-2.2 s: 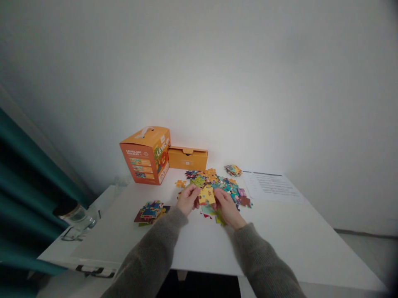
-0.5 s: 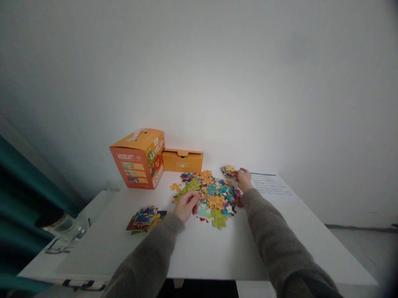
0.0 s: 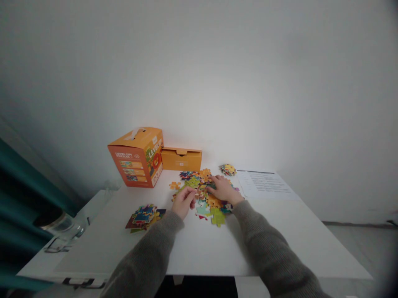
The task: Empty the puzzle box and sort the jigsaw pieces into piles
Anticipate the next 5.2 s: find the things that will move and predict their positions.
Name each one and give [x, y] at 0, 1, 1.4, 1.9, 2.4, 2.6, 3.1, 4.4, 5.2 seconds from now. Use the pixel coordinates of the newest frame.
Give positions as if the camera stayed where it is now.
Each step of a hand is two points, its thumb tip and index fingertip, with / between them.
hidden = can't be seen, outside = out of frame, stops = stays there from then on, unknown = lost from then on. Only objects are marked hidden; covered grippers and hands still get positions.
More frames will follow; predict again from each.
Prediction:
brown and cream jigsaw piece: hidden [202, 193] [200, 194] [199, 197] [198, 197] [184, 204] [139, 212] hidden hidden
dark blue jigsaw piece: [142, 216] [142, 216] [142, 216] [142, 216] [142, 216] [142, 216] [142, 216] [142, 216] [156, 214]
green jigsaw piece: hidden hidden hidden hidden hidden hidden [160, 228] [167, 227] [168, 224]
left hand: [197, 192]/[195, 194] [200, 193]/[196, 197] [193, 188]/[189, 195] [195, 195]/[196, 191] [197, 197]/[196, 189] [182, 201]/[182, 194] [140, 207]/[143, 204] [139, 226]/[155, 206] [159, 213]/[165, 204]
right hand: [208, 187]/[209, 179] [202, 188]/[201, 192] [204, 191]/[200, 188] [208, 186]/[201, 185] [202, 193]/[199, 190] [201, 193]/[198, 190] [202, 193]/[198, 190] [175, 235]/[167, 223] [172, 235]/[171, 223]

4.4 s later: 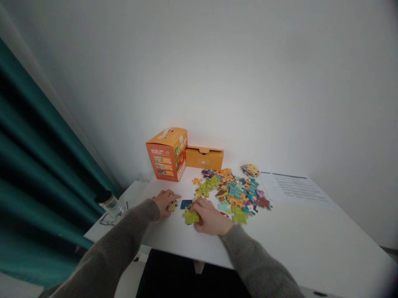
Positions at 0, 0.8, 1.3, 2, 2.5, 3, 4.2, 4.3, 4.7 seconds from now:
dark blue jigsaw piece: [186, 204] [188, 200] [189, 201] [195, 213] [187, 210] [179, 211] [180, 208] stops
green jigsaw piece: [191, 217] [192, 214] [191, 213] [195, 216] [186, 213] [178, 214] stops
blue and purple jigsaw piece: hidden hidden hidden hidden hidden hidden [226, 176] [226, 177] [222, 193]
left hand: [167, 213]/[180, 198] [184, 204]/[189, 197] [185, 206]/[190, 199] [190, 219]/[202, 208] [161, 216]/[164, 188] [162, 216]/[168, 191] [213, 199]/[218, 201] [214, 199]/[218, 201] [213, 188]/[212, 191]
right hand: [198, 225]/[192, 213] [195, 225]/[195, 214] [194, 222]/[195, 209] [208, 213]/[202, 201] [191, 220]/[189, 206] [182, 221]/[178, 207] [224, 181]/[226, 176] [225, 182]/[226, 179] [222, 185]/[223, 193]

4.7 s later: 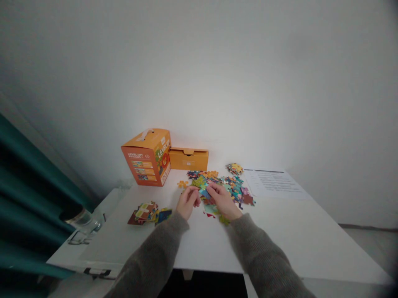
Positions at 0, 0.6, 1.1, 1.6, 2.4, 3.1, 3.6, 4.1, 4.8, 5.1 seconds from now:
blue and purple jigsaw piece: [207, 195] [206, 194] [174, 208] hidden hidden hidden [165, 219] hidden hidden hidden
yellow, blue and grey jigsaw piece: hidden hidden [188, 194] [188, 194] [187, 196] [186, 205] [185, 202] [164, 215] stops
left hand: [198, 191]/[198, 193] [198, 190]/[196, 194] [192, 242]/[194, 245] [171, 220]/[177, 223] [175, 215]/[179, 218] [182, 204]/[182, 199] [157, 209]/[153, 198] [115, 200]/[117, 197] [123, 201]/[124, 199] [124, 201]/[125, 199]
right hand: [207, 187]/[208, 195] [209, 190]/[212, 198] [180, 205]/[185, 211] [174, 207]/[178, 213] [193, 195]/[189, 194] [189, 198]/[187, 200] [187, 211]/[187, 192] [169, 225]/[168, 208] [193, 200]/[187, 193] [187, 203]/[186, 200]

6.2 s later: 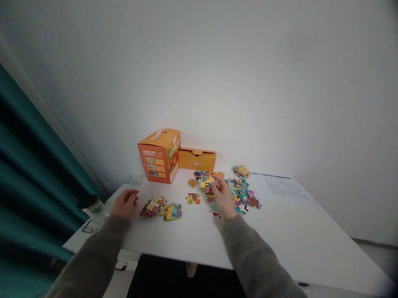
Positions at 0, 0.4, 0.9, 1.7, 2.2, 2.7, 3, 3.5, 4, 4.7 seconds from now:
yellow and dark patterned jigsaw piece: [208, 183] [240, 171] stops
red and yellow jigsaw piece: [193, 199] [193, 199] [193, 199] [193, 197] [192, 196] [189, 196] [175, 210] stops
teal jigsaw piece with orange back: [192, 183] [192, 183] [192, 183] [192, 183] [192, 183] [192, 183] [192, 183] [190, 183] [194, 199] [212, 194]
left hand: [135, 195]/[136, 193] [183, 196]/[185, 194] [192, 194]/[192, 190] [204, 190]/[197, 189] [194, 191]/[183, 192] [181, 193]/[179, 191] [166, 188]/[166, 186] [173, 196]/[175, 196] [187, 203]/[189, 204] [206, 200]/[211, 195]
right hand: [213, 184]/[213, 177] [241, 172]/[244, 169] [247, 168]/[249, 164] [217, 190]/[213, 185] [192, 203]/[195, 184] [190, 205]/[191, 188] [179, 222]/[178, 204] [192, 196]/[189, 187] [196, 202]/[196, 199] [214, 195]/[213, 198]

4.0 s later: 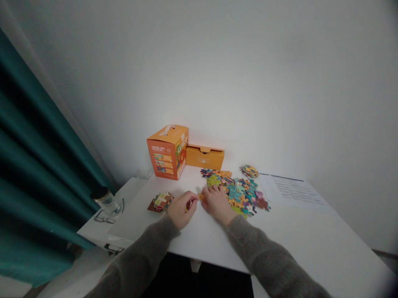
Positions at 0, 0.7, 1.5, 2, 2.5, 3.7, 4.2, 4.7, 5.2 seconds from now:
teal jigsaw piece with orange back: [201, 197] [221, 193] [250, 169] stops
purple and red jigsaw piece: hidden hidden hidden hidden [217, 173] [212, 187] [209, 185] [215, 189] [215, 197]
left hand: [194, 200]/[197, 201] [214, 199]/[219, 194] [211, 202]/[217, 202] [211, 202]/[217, 202] [209, 198]/[214, 199] [207, 187]/[205, 190] [204, 185]/[202, 190] [212, 192]/[209, 193] [212, 192]/[210, 190]
right hand: [203, 200]/[203, 196] [222, 194]/[221, 197] [253, 169]/[252, 172] [255, 168]/[253, 169] [217, 179]/[213, 176] [214, 181]/[218, 191] [227, 181]/[225, 186] [228, 182]/[221, 180] [220, 194]/[214, 188]

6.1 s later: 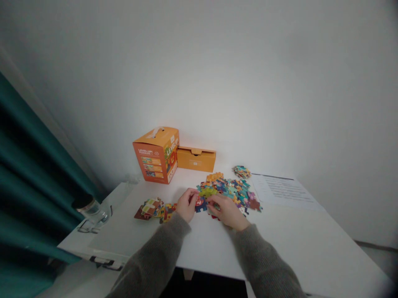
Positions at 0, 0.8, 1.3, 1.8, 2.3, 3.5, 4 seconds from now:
purple and red jigsaw piece: [201, 204] [171, 208] [169, 209] stops
light blue jigsaw piece: hidden hidden [204, 192] [205, 191] [206, 191] [241, 170] [240, 169]
left hand: [197, 194]/[198, 193] [153, 183]/[154, 181] [182, 188]/[183, 187] [196, 190]/[197, 191] [203, 191]/[200, 195] stops
right hand: [210, 205]/[206, 204] [178, 209]/[176, 207] [203, 197]/[202, 191] [209, 195]/[207, 196] [213, 188]/[212, 195] [244, 169]/[245, 171] [240, 173]/[239, 170]

